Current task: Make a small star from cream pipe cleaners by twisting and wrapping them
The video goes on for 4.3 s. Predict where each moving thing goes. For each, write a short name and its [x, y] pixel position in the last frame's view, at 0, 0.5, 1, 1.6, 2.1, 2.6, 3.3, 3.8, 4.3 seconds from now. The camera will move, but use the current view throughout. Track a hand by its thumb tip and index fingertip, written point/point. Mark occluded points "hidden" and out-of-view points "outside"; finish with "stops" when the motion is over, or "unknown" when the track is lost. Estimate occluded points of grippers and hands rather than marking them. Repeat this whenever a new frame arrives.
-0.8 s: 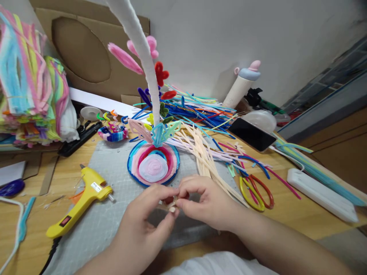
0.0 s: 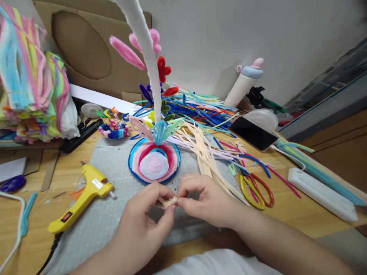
cream pipe cleaner star: [171, 202] [173, 202] [173, 204] [172, 206] [175, 213] [174, 211] [172, 210] [175, 212] [173, 208]
left hand: [171, 205]/[175, 205] [171, 205]/[174, 209] [169, 206]/[173, 212] [165, 211]/[169, 215] [170, 217]/[173, 222] [173, 214]/[173, 218] [172, 213]/[171, 214] [172, 214]/[173, 218] [173, 212]/[175, 214]
right hand: [177, 202]/[181, 211] [178, 203]/[182, 209] [176, 204]/[180, 212] [172, 209]/[183, 210] [182, 212]/[185, 223] [184, 220]/[190, 225] [180, 219]/[188, 220] [181, 211]/[187, 220] [175, 210]/[181, 213]

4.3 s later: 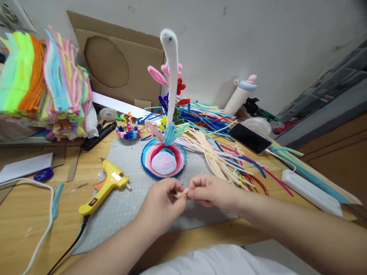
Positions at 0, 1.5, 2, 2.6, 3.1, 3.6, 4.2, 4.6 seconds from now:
cream pipe cleaner star: [185, 193] [156, 184] [179, 200] [187, 174] [184, 176] [185, 175] stops
left hand: [184, 197]/[186, 199] [159, 183]/[154, 184] [183, 207]/[176, 200] [191, 174]/[185, 179] [190, 179]/[185, 180] [190, 177]/[188, 178] [188, 177]/[185, 180] [189, 175]/[183, 180]
right hand: [187, 194]/[191, 198] [250, 173]/[246, 175] [247, 188]/[237, 183] [193, 176]/[189, 178] [192, 179]/[191, 181] [193, 179]/[190, 181] [192, 181]/[187, 180] [191, 179]/[186, 179]

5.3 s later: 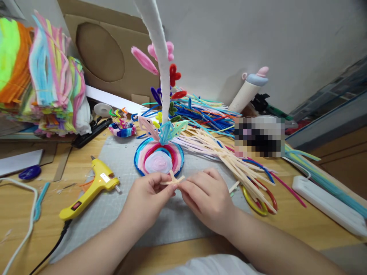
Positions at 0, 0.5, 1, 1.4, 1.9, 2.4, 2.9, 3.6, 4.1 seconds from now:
cream pipe cleaner star: [175, 182] [176, 194] [185, 217] [179, 204] [179, 196] [179, 190] [177, 187] stops
left hand: [180, 185]/[178, 185] [177, 198]/[177, 205] [188, 225]/[188, 224] [183, 209]/[184, 212] [186, 201]/[176, 199] [186, 195]/[177, 195] [185, 191]/[176, 193] stops
right hand: [183, 189]/[181, 189] [184, 196]/[180, 199] [184, 201]/[185, 194] [189, 207]/[182, 202] [185, 197]/[187, 200] [184, 189]/[184, 188] [181, 188]/[183, 189] [183, 189]/[185, 199] [181, 192]/[183, 192]

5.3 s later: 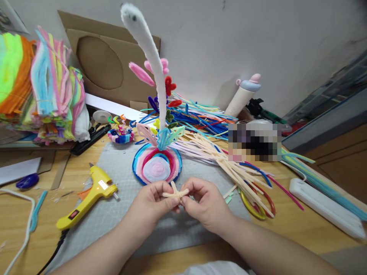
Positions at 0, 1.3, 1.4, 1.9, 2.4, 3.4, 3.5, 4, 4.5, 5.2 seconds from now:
cream pipe cleaner star: [177, 194] [171, 188] [171, 189] [170, 187] [177, 203] [177, 199] [176, 197] [177, 194] stops
left hand: [185, 197]/[174, 202] [173, 188]/[173, 186] [173, 188]/[174, 183] [177, 188]/[169, 185] [181, 204]/[174, 201] [182, 201]/[176, 202] [180, 200]/[174, 202] [182, 201]/[174, 194] [179, 193]/[175, 193] [180, 194]/[176, 189]
right hand: [180, 200]/[184, 200] [178, 197]/[177, 195] [178, 197]/[179, 197] [179, 203]/[173, 205] [184, 199]/[179, 203] [186, 205]/[185, 213] [186, 209]/[182, 210] [179, 200]/[182, 197] [179, 196]/[184, 199] [181, 195]/[182, 198]

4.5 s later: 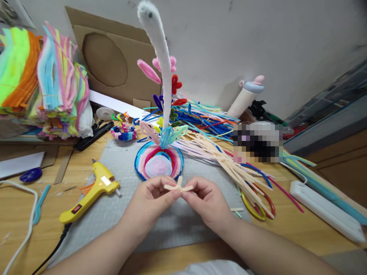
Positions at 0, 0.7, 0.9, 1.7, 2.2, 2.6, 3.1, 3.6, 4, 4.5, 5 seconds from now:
cream pipe cleaner star: [178, 188] [178, 189] [178, 189] [173, 184] [182, 202] [176, 190] [177, 190] [177, 191] [176, 188] [175, 186] [184, 213]
left hand: [182, 190]/[178, 190] [183, 192]/[179, 186] [183, 193]/[181, 189] [178, 186]/[173, 186] [187, 208]/[180, 205] [181, 192]/[174, 195] [184, 194]/[177, 193] [180, 190]/[178, 193] [179, 190]/[175, 191] [182, 189]/[176, 189] [190, 222]/[182, 215]
right hand: [182, 193]/[186, 196] [184, 192]/[184, 196] [185, 193]/[186, 196] [185, 198]/[180, 200] [186, 198]/[186, 197] [182, 197]/[188, 196] [181, 188]/[181, 191] [188, 189]/[184, 189] [181, 194]/[185, 193] [184, 197]/[179, 202] [186, 206]/[188, 206]

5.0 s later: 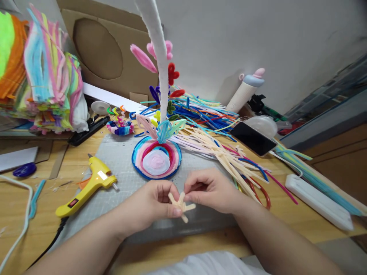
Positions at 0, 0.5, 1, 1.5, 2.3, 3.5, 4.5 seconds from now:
cream pipe cleaner star: [181, 205] [175, 188] [176, 183] [175, 185] [177, 185] [176, 185] [174, 183]
left hand: [187, 214]/[180, 208] [179, 188]/[172, 193] [180, 185]/[176, 185] [177, 185]/[172, 190] [181, 187]/[175, 189] [182, 190]/[177, 186] [179, 185]/[173, 184]
right hand: [184, 199]/[185, 198] [185, 188]/[176, 190] [180, 185]/[180, 187] [178, 188]/[179, 190] [180, 187]/[181, 190] [181, 186]/[180, 189] [179, 189]/[181, 185]

